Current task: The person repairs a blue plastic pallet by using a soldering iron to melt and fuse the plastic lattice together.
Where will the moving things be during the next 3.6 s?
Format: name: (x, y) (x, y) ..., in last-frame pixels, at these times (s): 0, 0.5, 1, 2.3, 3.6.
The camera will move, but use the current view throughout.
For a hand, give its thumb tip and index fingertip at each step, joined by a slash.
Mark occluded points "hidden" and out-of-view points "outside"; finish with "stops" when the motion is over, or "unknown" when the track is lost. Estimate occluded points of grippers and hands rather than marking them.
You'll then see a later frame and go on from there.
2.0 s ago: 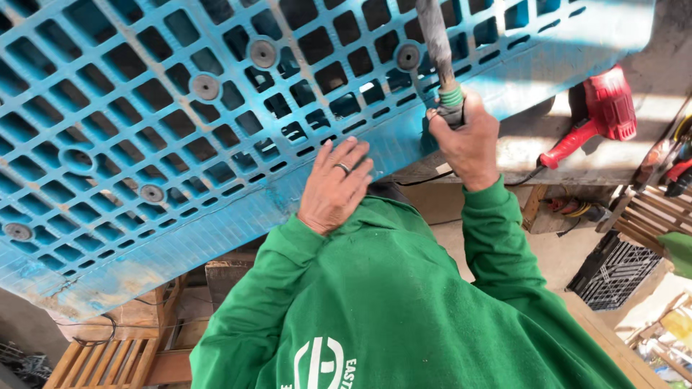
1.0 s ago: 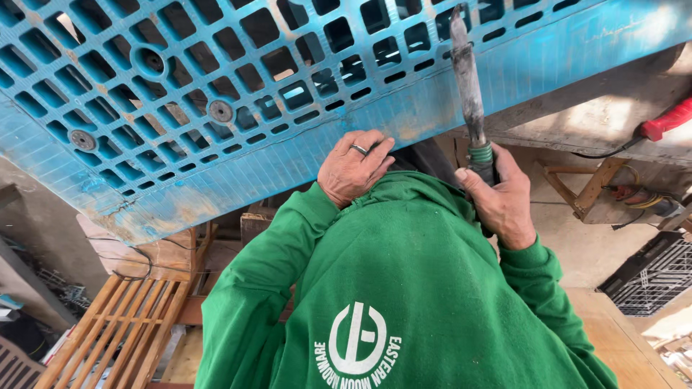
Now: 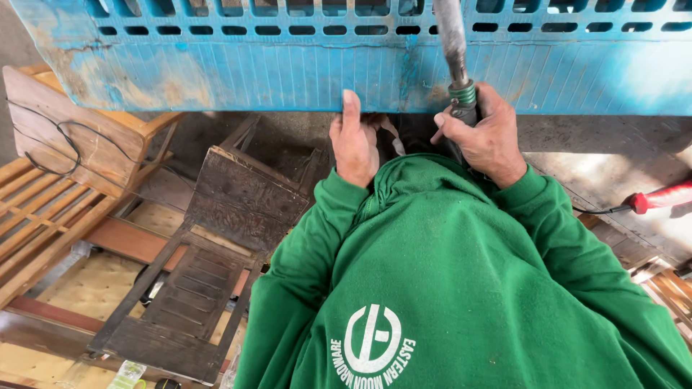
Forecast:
soldering iron with green handle: (458, 73) (465, 60) (463, 57) (574, 177) (583, 140)
blue plastic lattice pallet: (346, 45) (348, 41) (349, 12) outside outside
left hand: (345, 97)/(364, 93) (299, 82)/(314, 66) (290, 68)/(314, 45) outside outside
right hand: (439, 117)/(450, 96) (440, 107)/(449, 90) (440, 111)/(445, 88) (554, 211)/(571, 188) (554, 177)/(596, 154)

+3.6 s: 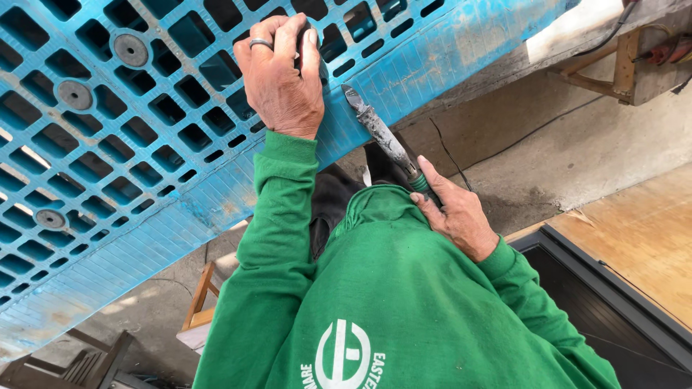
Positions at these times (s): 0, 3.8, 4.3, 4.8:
soldering iron with green handle: (398, 155) (406, 170) (430, 154) (463, 91)
right hand: (411, 197)/(419, 152) (436, 219)/(433, 172) (468, 199)/(458, 148) (535, 111)/(502, 68)

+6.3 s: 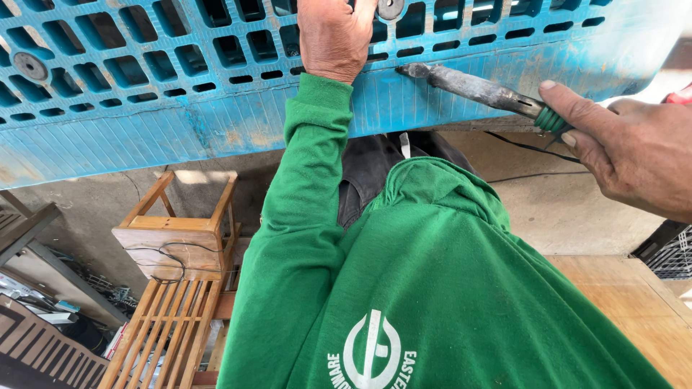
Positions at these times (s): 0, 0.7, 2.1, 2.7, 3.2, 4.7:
soldering iron with green handle: (510, 100) (462, 147) (443, 158) (444, 160) (471, 155) (470, 154)
left hand: outside/(357, 14) outside (408, 15)/outside (409, 11)/outside (405, 16)/outside (443, 7)/(444, 0)
right hand: (571, 141)/(555, 89) (472, 206)/(491, 159) (436, 212)/(466, 173) (441, 217)/(467, 175) (461, 207)/(487, 176) (466, 211)/(494, 171)

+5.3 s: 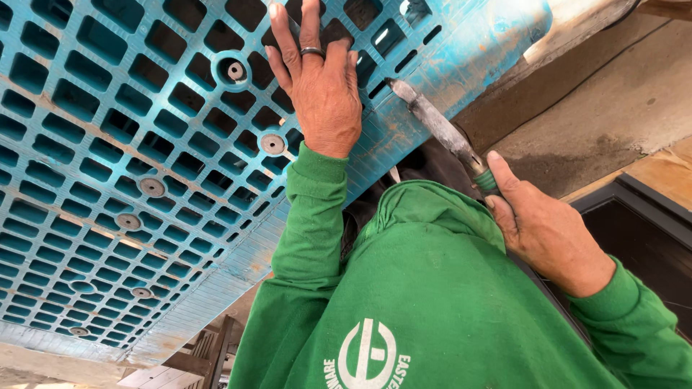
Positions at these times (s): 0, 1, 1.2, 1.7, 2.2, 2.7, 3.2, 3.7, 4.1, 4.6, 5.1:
soldering iron with green handle: (461, 149) (480, 142) (486, 138) (500, 135) (500, 131) (509, 124) (524, 139) (514, 103) outside outside outside
left hand: (354, 53)/(352, 48) (353, 54)/(350, 51) (351, 55)/(349, 53) (351, 54)/(344, 42) (355, 49)/(353, 49) (372, 43)/(368, 39) (363, 44)/(364, 42) (367, 37)/(365, 36) (408, 15)/outside outside outside
right hand: (489, 207)/(495, 155) (499, 201)/(510, 149) (510, 196)/(520, 145) (532, 191)/(535, 136) (537, 188)/(539, 133) (547, 181)/(548, 125) (563, 192)/(561, 139) (558, 156)/(554, 98) (574, 34)/(581, 1) outside outside

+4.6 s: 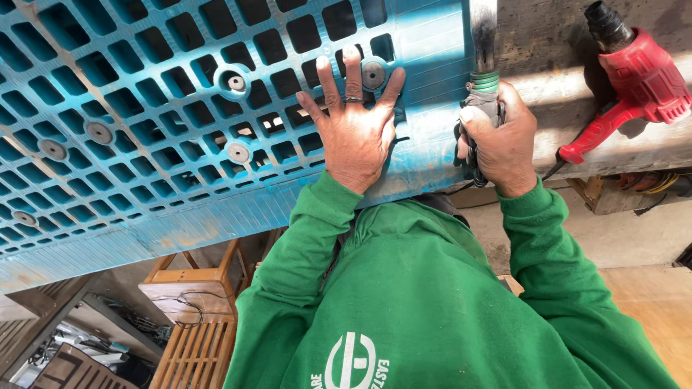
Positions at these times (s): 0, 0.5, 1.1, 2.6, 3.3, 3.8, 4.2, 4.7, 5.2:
soldering iron with green handle: (483, 63) (494, 110) (500, 68) (532, 34) (531, 48) (535, 44) (536, 51) (473, 120) (462, 117)
left hand: (391, 109)/(403, 73) (334, 58)/(331, 28) (344, 25)/outside (347, 18)/outside (349, 18)/outside (352, 17)/outside (354, 16)/outside (348, 9)/outside (350, 15)/outside
right hand: (466, 112)/(471, 88) (530, 162)/(535, 109) (553, 97)/(542, 43) (594, 51)/(575, 7) (604, 76)/(584, 14) (600, 70)/(586, 8) (600, 83)/(589, 23) (498, 184)/(507, 127) (479, 184)/(492, 131)

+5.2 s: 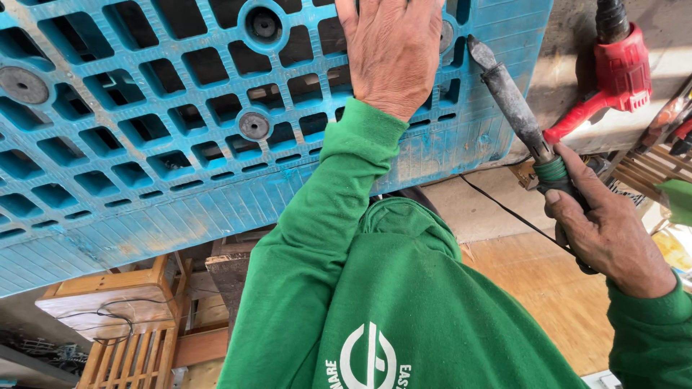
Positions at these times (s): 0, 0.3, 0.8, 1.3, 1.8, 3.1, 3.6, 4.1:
soldering iron with green handle: (528, 130) (528, 131) (507, 136) (479, 145) (492, 134) (462, 51) (430, 92) (348, 150)
blue plastic lattice pallet: (216, 113) (216, 113) (216, 113) (216, 113) (216, 113) (311, 95) (334, 86) (274, 100)
left hand: (435, 7)/outside (435, 5)/outside (424, 9)/outside (416, 20)/outside (432, 19)/outside (351, 198)/(328, 178) (294, 209)/(281, 189) (190, 227)/(195, 207)
right hand: (550, 199)/(558, 146) (547, 200)/(557, 146) (525, 200)/(533, 153) (488, 203)/(507, 157) (496, 197)/(516, 151) (453, 96)/(455, 66) (421, 130)/(425, 103) (340, 176)/(338, 154)

